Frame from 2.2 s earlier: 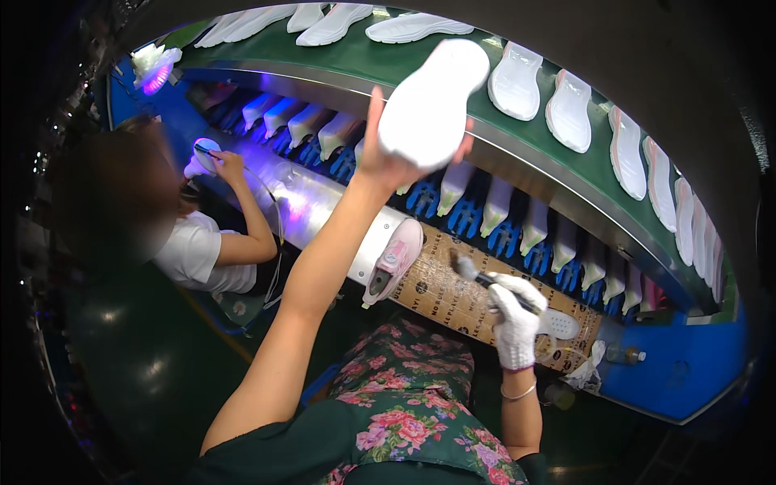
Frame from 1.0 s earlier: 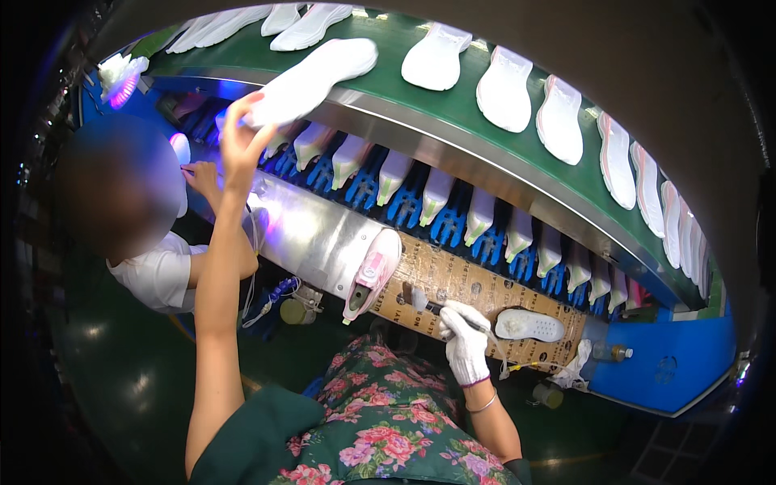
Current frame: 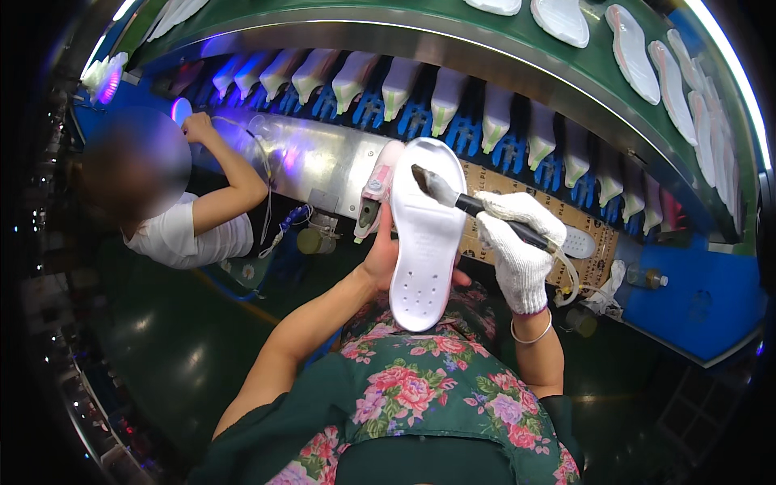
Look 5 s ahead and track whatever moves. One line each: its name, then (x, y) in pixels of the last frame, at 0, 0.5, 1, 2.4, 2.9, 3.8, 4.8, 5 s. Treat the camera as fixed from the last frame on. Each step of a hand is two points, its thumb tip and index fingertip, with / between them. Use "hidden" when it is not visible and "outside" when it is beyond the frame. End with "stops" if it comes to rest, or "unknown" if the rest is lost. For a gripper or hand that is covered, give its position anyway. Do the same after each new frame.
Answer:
glue brush with feed tube: (468, 204) (428, 197) (436, 180) (386, 223) (368, 254) (445, 177) (433, 149) (414, 168)
white shoe sole: (426, 234) (437, 220) (410, 196) (375, 146) (410, 172) (411, 172) (426, 189) (420, 182)
left hand: (373, 199)/(459, 223) (397, 198)/(452, 192) (361, 180)/(433, 173) (324, 129)/(409, 141) (392, 127)/(449, 165) (413, 165)/(438, 164) (392, 204)/(447, 191) (389, 197)/(447, 190)
right hand: (482, 219)/(486, 204) (442, 223)/(436, 210) (443, 213)/(444, 196) (393, 259)/(379, 243) (384, 277)/(372, 265) (455, 190)/(456, 176) (432, 196)/(425, 165) (426, 194)/(432, 173)

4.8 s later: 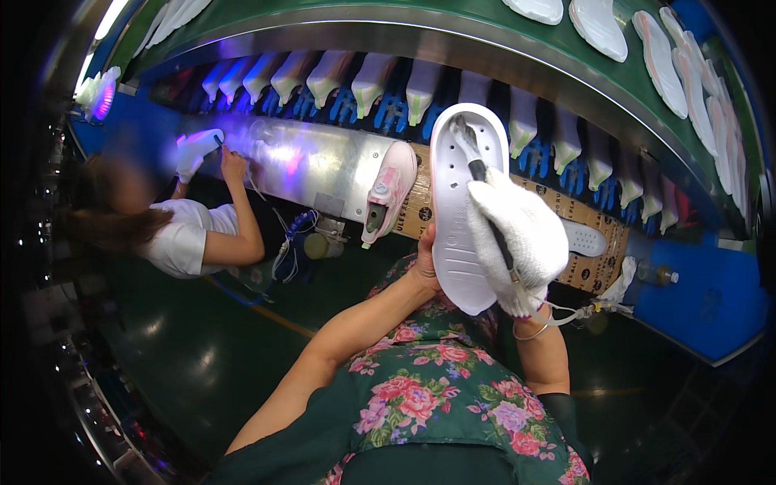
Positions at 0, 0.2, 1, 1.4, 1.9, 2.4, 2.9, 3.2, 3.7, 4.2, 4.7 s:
glue brush with feed tube: (478, 170) (457, 190) (464, 190) (433, 210) (449, 214) (418, 259) (424, 257) (424, 250) (497, 165) (436, 244) (476, 243)
white shoe sole: (467, 209) (459, 200) (442, 179) (435, 152) (432, 146) (449, 153) (474, 163) (462, 149) (441, 186) (422, 157) (380, 126)
left hand: (425, 219)/(476, 202) (420, 211)/(476, 199) (401, 184)/(461, 167) (379, 170)/(461, 153) (373, 155)/(455, 135) (367, 147)/(472, 155) (393, 141)/(482, 152) (390, 134)/(476, 142) (403, 171)/(460, 172) (370, 172)/(439, 158) (317, 152)/(406, 128)
right hand: (475, 217)/(473, 189) (469, 217)/(478, 195) (463, 224)/(467, 207) (440, 243)/(439, 230) (453, 246)/(453, 231) (436, 275)/(432, 262) (441, 271)/(439, 259) (442, 260)/(442, 246) (508, 182)/(509, 169) (441, 261)/(442, 250) (491, 245)/(492, 234)

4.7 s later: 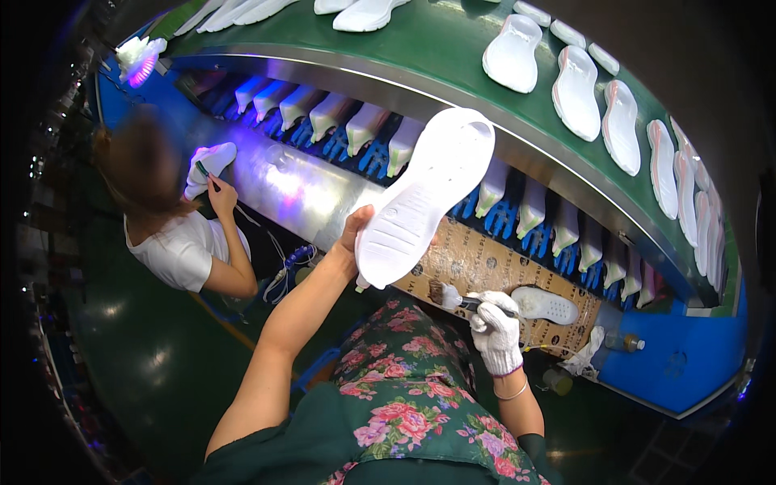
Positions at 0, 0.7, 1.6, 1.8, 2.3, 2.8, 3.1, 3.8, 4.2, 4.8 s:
glue brush with feed tube: (469, 303) (458, 293) (463, 300) (454, 293) (454, 276) (475, 274) (447, 275) (469, 245) (464, 249) (435, 259)
white shoe sole: (424, 196) (430, 32) stops
white shoe sole: (367, 12) (367, 12) (364, 19) (363, 20) (332, 37) (320, 256) (411, 310) (442, 290) (443, 273) (413, 244)
left hand: (359, 203)/(430, 196) (409, 84)/(385, 59) outside outside (299, 76)/(294, 63) (278, 189)/(287, 166) (405, 259)/(429, 261) (398, 256)/(460, 264) (400, 240)/(459, 244) (363, 212)/(431, 216)
right hand: (483, 306)/(485, 297) (466, 297)/(469, 288) (473, 304)/(476, 297) (465, 298)/(467, 290) (466, 281)/(468, 271) (487, 286)/(493, 269) (458, 292)/(462, 275) (462, 277)/(461, 262) (461, 282)/(464, 266) (435, 292)/(435, 276)

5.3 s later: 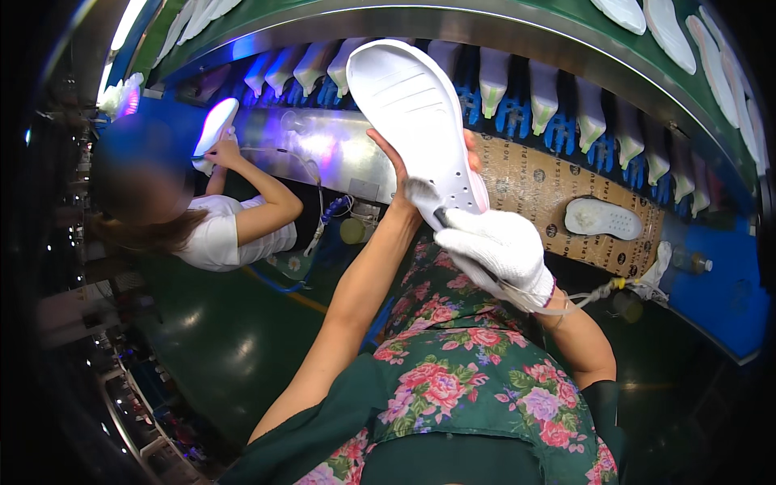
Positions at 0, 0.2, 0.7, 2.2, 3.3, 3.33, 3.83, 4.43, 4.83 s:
glue brush with feed tube: (441, 216) (456, 198) (434, 235) (506, 168) (483, 155) (482, 150) (483, 150) (487, 157) (451, 182)
white shoe sole: (420, 131) (413, 129) (439, 126) (467, 161) (468, 165) (470, 167) (484, 168) (468, 149) (448, 126)
left hand: (360, 136)/(461, 138) (357, 129)/(452, 129) (375, 96)/(474, 99) (448, 128)/(498, 150) (418, 173)/(495, 153) (424, 174)/(498, 155) (445, 180)/(507, 163) (428, 157)/(490, 141) (407, 151)/(495, 138)
right hand: (460, 244)/(449, 232) (463, 238)/(451, 223) (452, 263)/(439, 249) (519, 179)/(520, 166) (492, 192)/(493, 175) (492, 190)/(492, 170) (491, 181)/(500, 159) (493, 188)/(497, 170) (459, 216)/(455, 202)

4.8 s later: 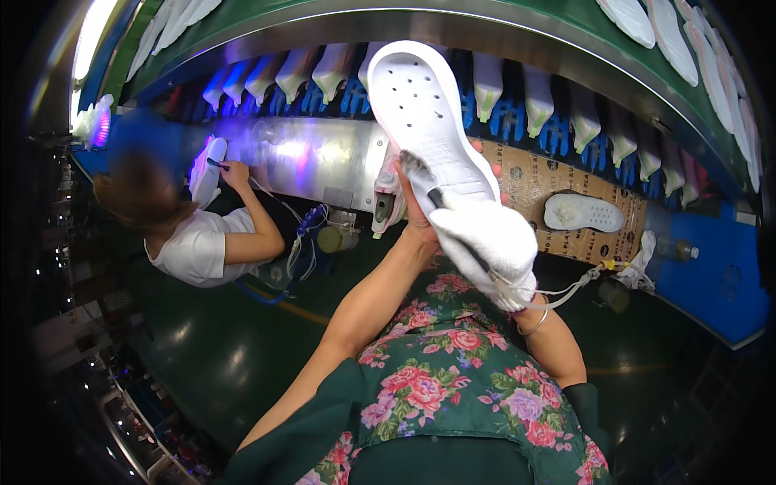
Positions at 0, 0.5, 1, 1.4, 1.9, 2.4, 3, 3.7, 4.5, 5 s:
glue brush with feed tube: (436, 198) (456, 204) (425, 258) (423, 269) (432, 245) (506, 151) (512, 212) (475, 212) (492, 189) (445, 214)
white shoe sole: (430, 136) (417, 135) (440, 136) (485, 150) (481, 148) (461, 179) (360, 124) outside stops
white shoe sole: hidden hidden hidden hidden hidden hidden outside outside (214, 70) (405, 261)
left hand: (388, 163)/(479, 146) (363, 151)/(463, 125) (371, 140)/(471, 131) (390, 140)/(489, 138) (401, 128)/(485, 133) (415, 181)/(473, 169) (292, 148)/(402, 102) outside (176, 121)/(156, 125) (401, 168)/(428, 166)
right hand: (446, 232)/(441, 219) (467, 234)/(460, 221) (442, 283)/(434, 273) (442, 296)/(426, 286) (450, 263)/(449, 248) (511, 183)/(505, 165) (526, 218)/(527, 206) (489, 216)/(488, 205) (507, 194)/(507, 181) (469, 231)/(468, 207)

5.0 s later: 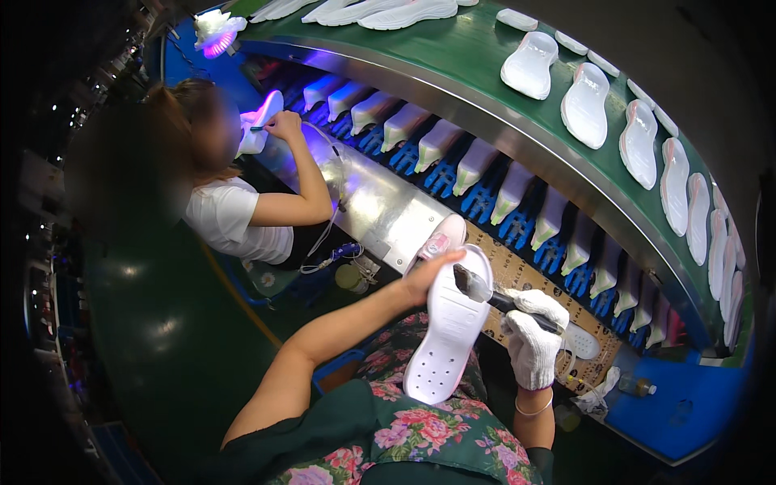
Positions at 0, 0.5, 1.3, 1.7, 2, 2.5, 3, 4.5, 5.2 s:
glue brush with feed tube: (500, 301) (505, 289) (487, 300) (473, 316) (473, 313) (462, 330) (462, 323) (499, 319) (530, 273)
white shoe sole: (449, 325) (477, 300) (486, 303) (478, 287) (473, 268) (465, 247) (504, 260) (490, 304) (500, 291)
left hand: (463, 252)/(481, 260) (432, 261)/(500, 292) (443, 267)/(492, 270) (422, 253)/(491, 270) (414, 239)/(496, 269) (406, 222)/(486, 230) (465, 216)/(515, 251) (453, 290)/(489, 288) (452, 284)/(501, 280)
right hand: (511, 318)/(519, 301) (509, 308)/(519, 299) (493, 326)/(494, 313) (477, 343)/(476, 331) (471, 339)/(472, 328) (467, 355)/(468, 344) (464, 353)/(461, 338) (503, 334)/(510, 328) (525, 303)/(534, 286)

